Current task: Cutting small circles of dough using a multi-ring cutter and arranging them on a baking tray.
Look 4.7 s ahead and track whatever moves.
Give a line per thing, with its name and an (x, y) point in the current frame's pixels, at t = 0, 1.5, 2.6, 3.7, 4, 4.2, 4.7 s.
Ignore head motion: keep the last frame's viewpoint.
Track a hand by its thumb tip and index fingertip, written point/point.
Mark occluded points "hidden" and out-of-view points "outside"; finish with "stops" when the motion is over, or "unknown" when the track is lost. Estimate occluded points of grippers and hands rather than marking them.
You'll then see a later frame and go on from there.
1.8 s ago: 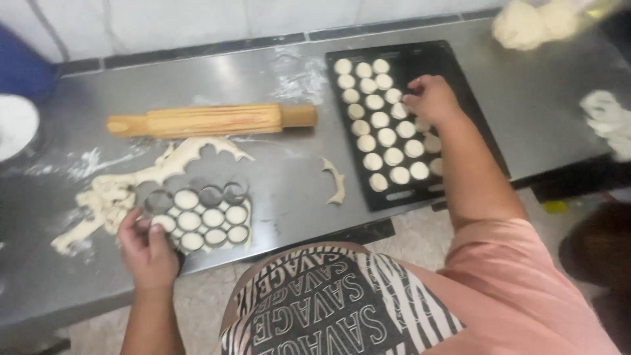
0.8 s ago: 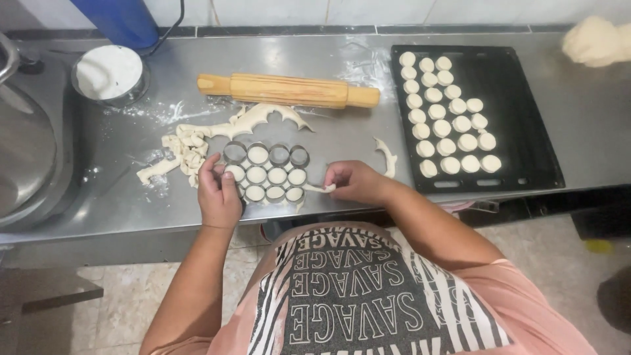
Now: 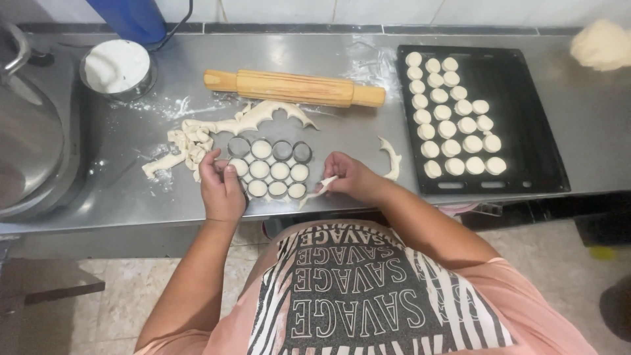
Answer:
metal multi-ring cutter: (269, 170) (300, 143) (295, 151) (291, 190) (287, 187) (277, 172) (246, 146)
thin dough strip: (318, 190) hidden (352, 157) stops
short dough scrap: hidden hidden (330, 182) (335, 181) (333, 186) (324, 176) (344, 144)
dough circle: hidden hidden hidden (322, 161) (315, 155) (303, 137) (269, 110)
dough circle: hidden hidden hidden (318, 183) (311, 177) (301, 160) (270, 132)
dough circle: hidden hidden hidden (301, 156) (293, 152) (280, 136) (244, 110)
dough circle: hidden hidden hidden (309, 229) (305, 224) (299, 206) (276, 179)
dough circle: hidden hidden hidden (313, 205) (309, 199) (300, 183) (273, 155)
left hand: (226, 168)/(218, 152) (290, 161)/(266, 133) (230, 131)/(289, 106) (243, 179)/(271, 160) (241, 171)/(264, 149) (233, 163)/(255, 139) (198, 144)/(216, 119)
right hand: (321, 191)/(322, 177) (320, 174)/(328, 149) (333, 112)/(329, 108) (338, 198)/(339, 187) (332, 206)/(344, 191) (321, 200)/(333, 181) (332, 158)/(348, 139)

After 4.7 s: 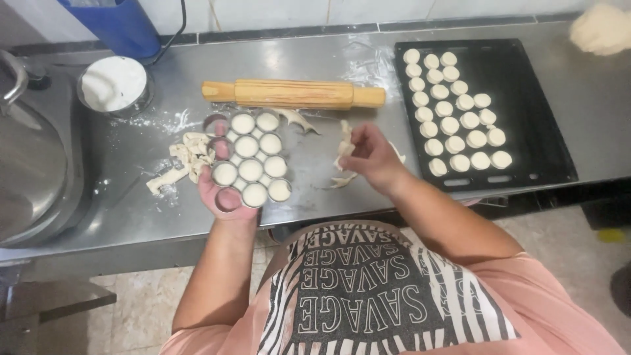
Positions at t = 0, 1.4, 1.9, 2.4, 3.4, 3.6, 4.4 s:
metal multi-ring cutter: (246, 160) (276, 210) (322, 214) (369, 218) (386, 165) (391, 156) (387, 95)
short dough scrap: (345, 150) (324, 142) stops
dough circle: hidden (495, 97) (481, 71) (488, 71) (483, 76) stops
dough circle: (267, 121) (304, 169) (347, 169) (390, 168) (427, 131) (429, 120) (468, 59)
dough circle: (270, 144) (311, 191) (358, 189) (406, 188) (428, 155) (433, 146) (419, 81)
dough circle: (243, 123) (273, 172) (314, 177) (356, 181) (396, 128) (403, 119) (396, 61)
dough circle: (279, 190) (310, 240) (358, 239) (406, 238) (405, 205) (407, 197) (402, 131)
dough circle: (275, 167) (304, 215) (349, 216) (394, 216) (409, 181) (412, 173) (407, 110)
left hand: (199, 161)/(215, 135) (240, 218)/(249, 178) unknown
right hand: (334, 165)/(349, 145) (483, 101)/(491, 94) (483, 75)/(476, 75) (486, 80)/(489, 82) (422, 125)/(405, 125) (432, 119)/(421, 113) (471, 55)/(478, 46)

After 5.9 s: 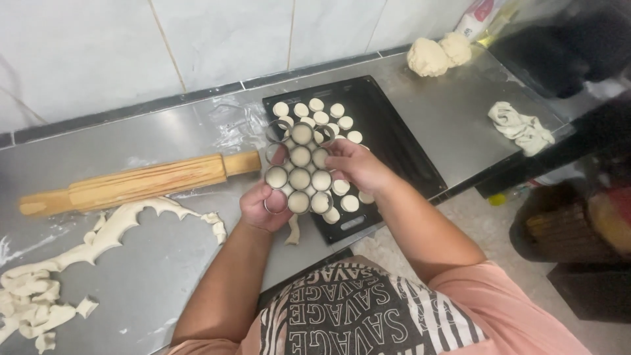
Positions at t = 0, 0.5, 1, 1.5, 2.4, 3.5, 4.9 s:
metal multi-ring cutter: (300, 168) (302, 169) (292, 163) (276, 150) (304, 174) (319, 199) (312, 171)
dough circle: (321, 158) (323, 160) (326, 166) (338, 90) (330, 96) stops
dough circle: (302, 134) (305, 138) (295, 130) (276, 114) (309, 140) (343, 171) (399, 179)
dough circle: (320, 202) (322, 204) (314, 201) (301, 180) (318, 204) (323, 241) (316, 204)
dough circle: (320, 180) (321, 182) (315, 178) (300, 161) (322, 185) (337, 222) (333, 203)
left hand: (267, 187)/(292, 159) (278, 193)/(290, 160) (257, 184)/(277, 151) (241, 173)/(262, 137) (270, 179)/(295, 156) (287, 203)/(323, 168) (294, 170)/(297, 148)
right hand: (325, 160)/(318, 146) (315, 164)/(316, 146) (333, 161)/(315, 154) (338, 88)/(340, 79) (311, 147)/(297, 140) (344, 155)/(323, 155) (335, 174)/(330, 167)

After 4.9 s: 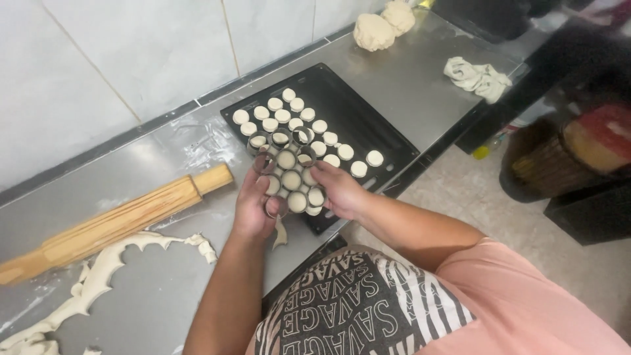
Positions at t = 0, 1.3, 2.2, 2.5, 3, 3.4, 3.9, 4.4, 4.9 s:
metal multi-ring cutter: (287, 171) (276, 173) (264, 175) (263, 174) (268, 169) (264, 174) (258, 173) (253, 173) (246, 169)
dough circle: (297, 202) (286, 206) (361, 144) stops
dough circle: (314, 196) (297, 198) (304, 176) (303, 174) (300, 169) (304, 168) (348, 127) stops
dough circle: hidden hidden (291, 193) (290, 192) (295, 190) (287, 189) (282, 187) (280, 186) (278, 182)
dough circle: hidden hidden (275, 180) (273, 179) (282, 178) (270, 179) (265, 176) (263, 176) (259, 176)
dough circle: hidden hidden (257, 166) (255, 166) (266, 166) (252, 168) (246, 166) (243, 166) (238, 169)
left hand: (268, 174)/(266, 152) (272, 173)/(262, 163) (241, 166)/(248, 161) (240, 166)/(246, 161) (258, 166)/(243, 168) (234, 168)/(243, 161) (230, 168)/(237, 165) (228, 169)/(237, 170) (223, 175)/(229, 177)
right hand: (310, 168)/(305, 162) (301, 176)/(287, 156) (361, 144)/(357, 136) (328, 154)/(325, 132) (302, 176)/(298, 161) (307, 162)/(299, 152) (347, 127)/(344, 115) (315, 148)/(314, 125) (270, 183)/(271, 169)

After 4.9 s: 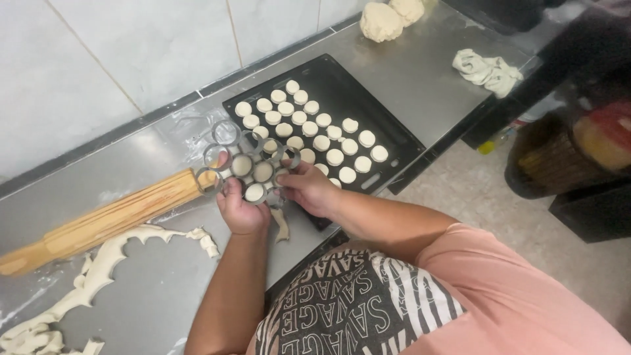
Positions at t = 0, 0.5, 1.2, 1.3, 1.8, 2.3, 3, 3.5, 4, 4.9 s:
metal multi-ring cutter: (249, 164) (256, 165) (246, 166) (246, 166) (242, 165) (247, 165) (264, 166) (298, 157) (281, 149) (277, 153)
dough circle: (282, 178) (300, 156) (319, 131) (340, 104) (340, 111) stops
dough circle: (254, 192) (263, 192) (251, 191) (251, 191) (247, 189) (251, 189) (264, 192) (308, 178) (305, 164) (319, 116)
dough circle: (262, 172) (271, 172) (259, 170) (259, 171) (256, 169) (259, 169) (276, 172) (309, 154) (290, 146) (288, 150)
dough circle: (242, 165) (253, 166) (237, 163) (237, 163) (233, 162) (237, 162) (257, 162) (286, 155) (273, 162) (273, 168)
left hand: (226, 171)/(232, 173) (241, 173)/(252, 174) (221, 174)/(224, 156) (221, 173)/(223, 153) (217, 172)/(221, 157) (223, 172)/(226, 160) (240, 171)/(243, 153) (224, 176)/(266, 145) (247, 165)/(243, 144) (253, 170)/(245, 158)
right hand: (274, 178)/(275, 164) (276, 175)/(276, 164) (319, 126)/(317, 118) (339, 108)/(342, 95) (341, 109)/(338, 102) (340, 112)/(338, 104) (299, 159)/(287, 162) (331, 115)/(323, 132) (338, 107)/(309, 116) (290, 161)/(283, 149)

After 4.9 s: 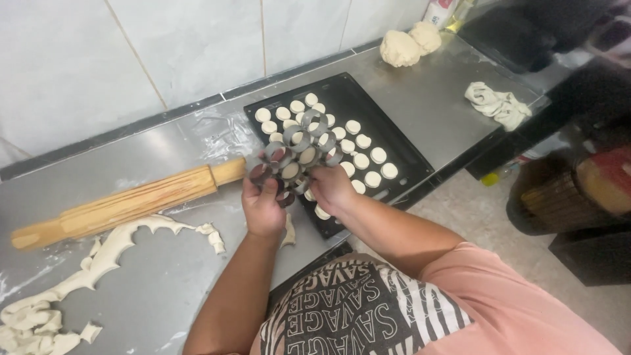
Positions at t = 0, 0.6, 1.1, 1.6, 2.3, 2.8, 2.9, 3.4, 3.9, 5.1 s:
metal multi-ring cutter: (295, 158) (256, 149) (262, 152) (270, 150) (292, 178) (299, 179) (298, 179) (326, 188) (382, 175) (426, 102)
dough circle: (335, 129) (343, 107) (342, 113) (344, 115) (344, 115) (344, 115) (344, 115) (344, 115) (344, 115) hidden
dough circle: (307, 155) (266, 141) (270, 145) (280, 144) (294, 167) hidden hidden hidden (369, 168) (399, 106)
dough circle: (290, 171) (252, 161) (256, 164) (267, 162) (296, 188) (304, 186) (305, 187) (330, 197) hidden (429, 106)
left hand: (272, 170)/(264, 158) (226, 172)/(221, 154) (232, 174)/(229, 160) (247, 170)/(235, 151) (259, 162)/(283, 161) (264, 171)/(283, 164) (265, 166)/(286, 159) (297, 179)/(317, 193) (383, 173)/(379, 157) (406, 104)/(399, 104)
right hand: (305, 167)/(299, 155) (340, 108)/(339, 96) (342, 114)/(339, 106) (319, 136)/(303, 138) (285, 166)/(291, 154) (291, 167)/(306, 138) (293, 168)/(307, 138) (320, 169)/(333, 151) (382, 158)/(369, 138) (431, 91)/(431, 83)

